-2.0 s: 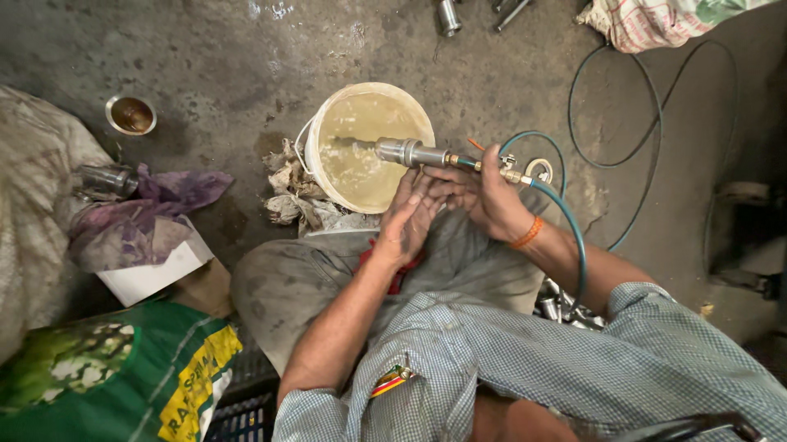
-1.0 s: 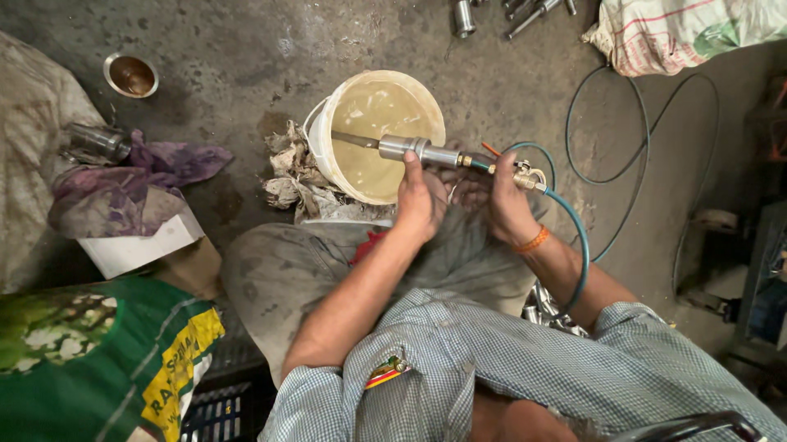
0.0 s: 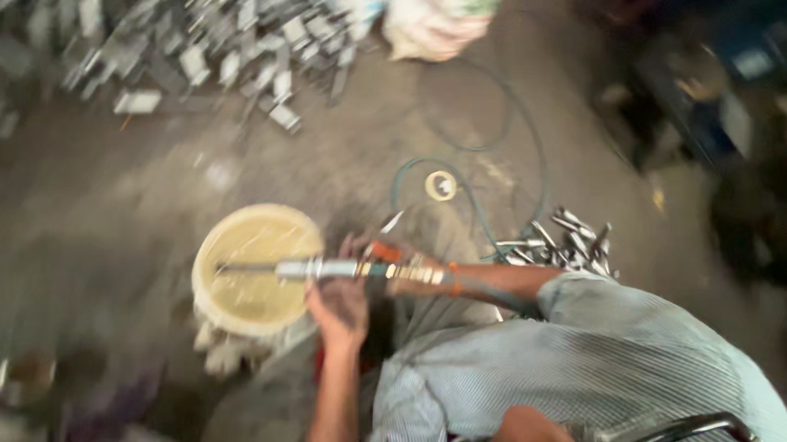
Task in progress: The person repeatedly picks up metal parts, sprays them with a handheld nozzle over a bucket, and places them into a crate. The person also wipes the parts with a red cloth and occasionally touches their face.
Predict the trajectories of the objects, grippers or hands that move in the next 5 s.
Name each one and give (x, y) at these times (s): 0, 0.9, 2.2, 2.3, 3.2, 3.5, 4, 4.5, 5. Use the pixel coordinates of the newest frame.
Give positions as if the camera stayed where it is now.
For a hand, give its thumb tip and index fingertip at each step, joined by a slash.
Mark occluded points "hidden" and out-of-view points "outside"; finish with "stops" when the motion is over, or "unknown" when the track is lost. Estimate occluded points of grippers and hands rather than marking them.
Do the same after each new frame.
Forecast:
metal nozzle with orange valve and blue hose: (366, 269) (389, 306) (388, 273) (386, 264) (356, 251) (373, 243) (420, 225) (394, 233) (366, 241)
steel cylinder part with long shaft: (285, 269) (344, 280) (345, 238) (352, 227) hidden hidden hidden hidden hidden
left hand: (308, 282)/(335, 250) (371, 263)/(386, 251) (320, 213)/(302, 198) (337, 190)/(325, 184) (260, 25)/outside (269, 279)/(258, 264) outside outside outside

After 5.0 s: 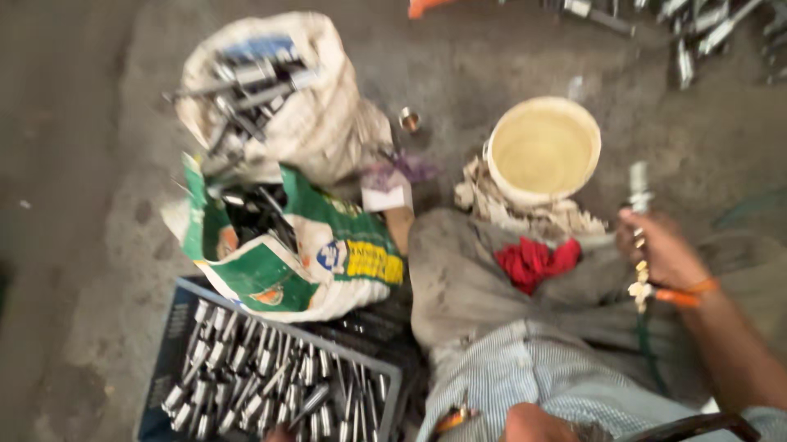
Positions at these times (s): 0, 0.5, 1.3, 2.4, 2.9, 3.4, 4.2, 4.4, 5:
metal nozzle with orange valve and blue hose: (639, 221) (530, 271) (546, 270) (549, 277) (562, 276) (670, 248) (651, 295) (633, 296) (604, 258)
steel cylinder part with long shaft: hidden (402, 295) (503, 246) (500, 258) (514, 243) (712, 171) (633, 223) (613, 223) (566, 198)
left hand: (310, 415)/(291, 399) (365, 322)/(356, 305) (470, 238)/(469, 218) (457, 251)/(455, 234) (479, 217)/(470, 203) (644, 343)/(657, 320) (646, 266)/(666, 264) (635, 257)/(645, 265) (587, 216)/(619, 230)
right hand: (625, 214)/(627, 226) (521, 290)/(506, 257) (545, 289)/(519, 268) (539, 298)/(516, 268) (552, 285)/(536, 274) (657, 224)/(648, 242) (624, 293)/(624, 282) (637, 300)/(637, 280) (603, 295)/(599, 245)

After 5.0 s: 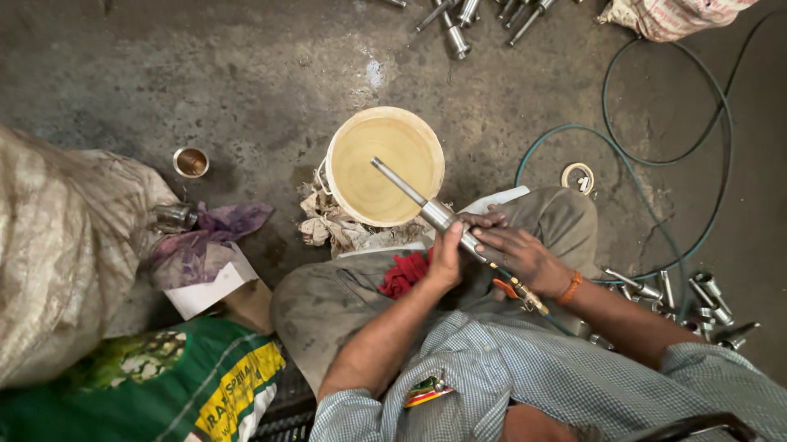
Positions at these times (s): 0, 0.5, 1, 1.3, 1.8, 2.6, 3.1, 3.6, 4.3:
metal nozzle with orange valve and blue hose: (484, 257) (480, 250) (483, 250) (487, 258) (495, 287) (484, 274) (485, 272) (483, 273) (465, 262)
steel cylinder part with long shaft: (428, 207) (419, 204) (419, 201) (434, 209) (432, 242) (422, 227) (423, 224) stops
small white chalk piece: (585, 183) (585, 183) (585, 183) hidden hidden hidden (531, 155) (475, 161) (388, 170)
left hand: (457, 224)/(485, 225) (444, 217)/(482, 217) (438, 212)/(480, 211) (458, 232)/(469, 229) (459, 261)/(457, 249) (444, 233)/(455, 240) (441, 232)/(457, 238) (440, 234)/(456, 239) (453, 231)/(453, 226)

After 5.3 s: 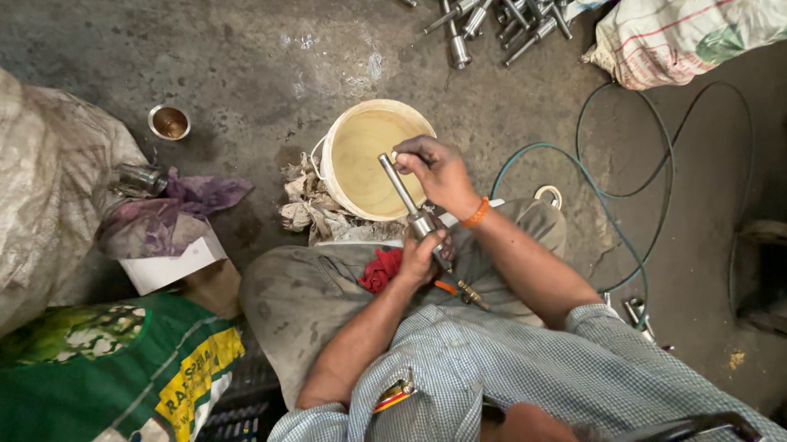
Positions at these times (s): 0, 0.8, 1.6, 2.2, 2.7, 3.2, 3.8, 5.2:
metal nozzle with orange valve and blue hose: (448, 268) (447, 268) (446, 281) (455, 260) (434, 255) (497, 309) (477, 268) (653, 379)
steel cylinder part with long shaft: (416, 216) (416, 216) (404, 228) (421, 207) (365, 197) (484, 267) (454, 220) hidden
small white chalk piece: (393, 156) (399, 163) (492, 191) (556, 211) stops
left hand: (443, 229)/(439, 223) (447, 224)/(444, 228) (432, 237)/(423, 232) (442, 233)/(432, 221) (379, 203)/(392, 201) (505, 313)/(517, 258) (458, 243)/(438, 195) (490, 237)/(464, 207)

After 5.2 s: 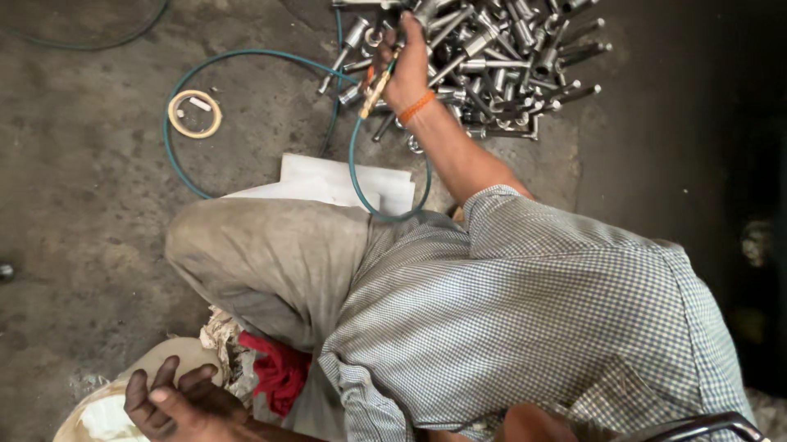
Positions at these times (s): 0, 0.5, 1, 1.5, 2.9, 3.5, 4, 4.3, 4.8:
metal nozzle with orange valve and blue hose: (396, 52) (194, 224) (141, 219) (143, 247) (273, 386) (275, 391) (276, 390) (252, 386) (191, 352)
steel cylinder part with long shaft: hidden hidden hidden hidden outside outside outside outside (84, 378)
left hand: (162, 392)/(144, 383) outside outside outside outside outside outside outside (255, 356)/(244, 357)
right hand: outside/(393, 19) (159, 217)/(195, 224) (65, 237)/(101, 243) (53, 274)/(92, 269) (292, 403)/(272, 411) (295, 409)/(269, 426) (293, 413)/(277, 421) (271, 412)/(256, 411) (186, 381)/(190, 365)

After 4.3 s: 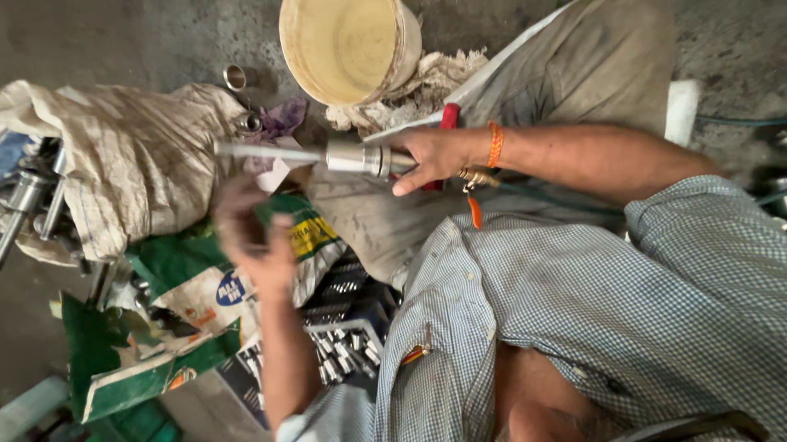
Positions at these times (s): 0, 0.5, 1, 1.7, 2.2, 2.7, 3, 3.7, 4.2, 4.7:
metal nozzle with orange valve and blue hose: (413, 163) (435, 88) (497, 164) (459, 133) (443, 127) (436, 126) (447, 115) (460, 67) (403, 53) (382, 27)
steel cylinder part with long shaft: (330, 156) outside (448, 104) (403, 77) (386, 75) (378, 76) (384, 71) (388, 48) (341, 47) (339, 48)
left hand: (298, 212)/(276, 193) (448, 162)/(446, 151) (458, 146)/(486, 125) (409, 107)/(455, 89) (382, 100)/(445, 72) (374, 92)/(441, 68) (371, 90)/(442, 58) (422, 62)/(468, 45) (364, 58)/(405, 36) (351, 54)/(375, 32)
right hand: (398, 194)/(389, 172) (407, 97)/(419, 91) (484, 173)/(491, 174) (485, 160)/(466, 121) (470, 155)/(446, 114) (460, 169)/(437, 107) (469, 151)/(465, 90) (449, 72)/(431, 69) (398, 49)/(392, 50) outside/(404, 24)

